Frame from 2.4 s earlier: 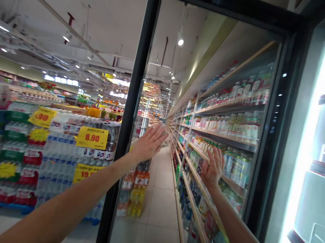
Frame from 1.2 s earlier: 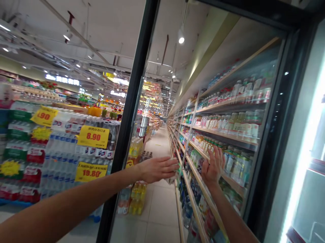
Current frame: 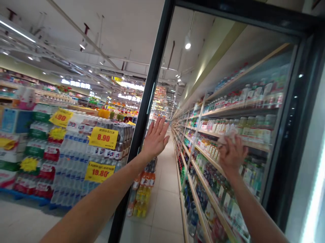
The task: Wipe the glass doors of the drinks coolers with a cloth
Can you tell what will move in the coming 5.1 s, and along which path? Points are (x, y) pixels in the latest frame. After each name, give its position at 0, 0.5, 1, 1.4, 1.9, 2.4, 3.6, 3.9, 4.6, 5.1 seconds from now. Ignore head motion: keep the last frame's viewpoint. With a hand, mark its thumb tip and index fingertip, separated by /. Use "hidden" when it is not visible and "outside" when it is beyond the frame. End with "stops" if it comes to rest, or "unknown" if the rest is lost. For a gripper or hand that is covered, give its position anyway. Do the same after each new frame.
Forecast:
small white cloth: (229, 140) (210, 136) (205, 134) (195, 139) (198, 137) (183, 144) (238, 152) (182, 154) (222, 162) (241, 169)
left hand: (168, 136)/(169, 123) (168, 137)/(169, 123) (167, 137)/(168, 124) (168, 137)/(169, 124) (167, 137)/(169, 124) (172, 144)/(173, 131) (173, 145)/(175, 131) (173, 145)/(175, 131) (169, 165)/(173, 153) (170, 165)/(173, 153)
right hand: (220, 146)/(222, 137) (207, 145)/(206, 135) (205, 144)/(204, 134) (197, 148)/(197, 136) (199, 146)/(203, 133) (189, 152)/(188, 139) (224, 158)/(235, 147) (188, 162)/(185, 148) (214, 171)/(218, 159) (227, 175)/(233, 164)

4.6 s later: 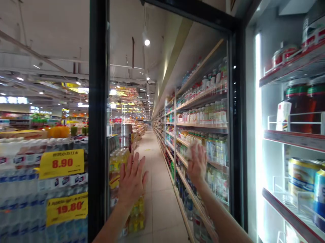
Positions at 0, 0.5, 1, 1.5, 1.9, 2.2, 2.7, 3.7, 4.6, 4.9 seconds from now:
small white cloth: (194, 151) (210, 151) (209, 158) (208, 162) (203, 169) (176, 169) (171, 176) (179, 164) (200, 165) (198, 170)
right hand: (189, 160)/(190, 148) (201, 161)/(203, 149) (201, 165)/(203, 154) (199, 171)/(203, 161) (197, 177)/(198, 166) (180, 179)/(177, 167) (177, 184)/(171, 174) (183, 175)/(181, 163) (198, 175)/(199, 163) (196, 180)/(193, 169)

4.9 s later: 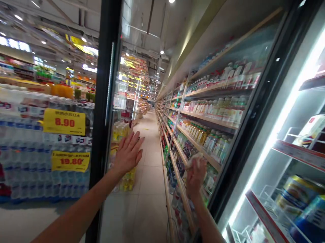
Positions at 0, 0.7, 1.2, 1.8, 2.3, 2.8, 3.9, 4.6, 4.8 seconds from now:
small white cloth: (196, 161) (174, 140) (161, 148) (170, 145) (174, 142) (170, 145) (201, 119) (220, 111) (178, 117)
left hand: (140, 150)/(143, 139) (133, 163)/(138, 150) (134, 163)/(137, 150) (134, 164)/(138, 151) (134, 163)/(137, 150) (135, 161)/(138, 149) (133, 162)/(137, 150) (133, 162)/(137, 150) (131, 164)/(137, 153)
right hand: (190, 169)/(191, 159) (175, 150)/(176, 139) (168, 154)/(166, 143) (173, 154)/(169, 145) (176, 150)/(174, 141) (175, 152)/(171, 142) (195, 129)/(197, 118) (208, 119)/(214, 109) (183, 126)/(182, 115)

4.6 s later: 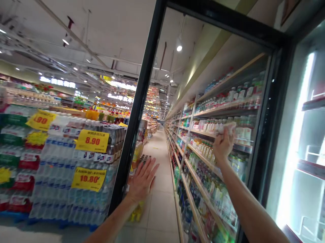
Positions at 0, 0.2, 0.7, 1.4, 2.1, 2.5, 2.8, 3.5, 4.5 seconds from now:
small white cloth: (228, 130) (192, 136) (190, 119) (228, 108) (183, 119) (182, 103) (184, 96) (182, 128) (183, 154)
left hand: (155, 175)/(159, 164) (154, 177)/(159, 166) (165, 126)/(164, 112) (163, 127)/(163, 115) (187, 122)/(188, 109) (189, 105)/(185, 95) (191, 103)/(192, 95) (178, 134)/(187, 129) (178, 152)/(187, 150)
right hand: (219, 137)/(223, 128) (197, 143)/(195, 134) (196, 128)/(194, 118) (216, 115)/(218, 105) (203, 131)/(210, 119) (206, 132)/(211, 122) (207, 133)/(211, 123) (206, 134)/(208, 124) (207, 135)/(209, 126)

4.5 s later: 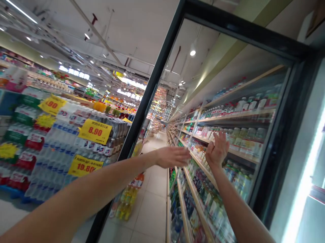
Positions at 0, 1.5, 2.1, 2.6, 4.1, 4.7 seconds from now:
small white cloth: (183, 159) (184, 153) (170, 129) hidden (195, 135) (196, 151)
left hand: (178, 156)/(188, 155) (179, 153)/(188, 153) (167, 142)/(177, 138) unknown
right hand: (211, 143)/(214, 133) (218, 147)/(221, 137) (217, 146)/(220, 137) (218, 147)/(221, 138) stops

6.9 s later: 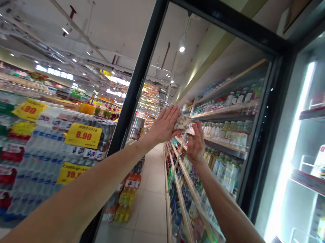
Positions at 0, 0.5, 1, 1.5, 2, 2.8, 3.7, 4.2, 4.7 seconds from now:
small white cloth: (181, 123) (205, 117) (199, 123) (193, 125) (183, 131) (233, 144) (227, 149) (222, 147) (225, 149)
left hand: (181, 131)/(179, 110) (166, 131)/(169, 116) (168, 134)/(169, 118) unknown
right hand: (191, 137)/(193, 124) (204, 125)/(205, 116) (198, 131)/(200, 121) (196, 134)/(196, 123) (186, 140)/(185, 128) (220, 147)/(228, 139) (217, 152)/(224, 143) (213, 152)/(220, 142) (216, 153)/(224, 144)

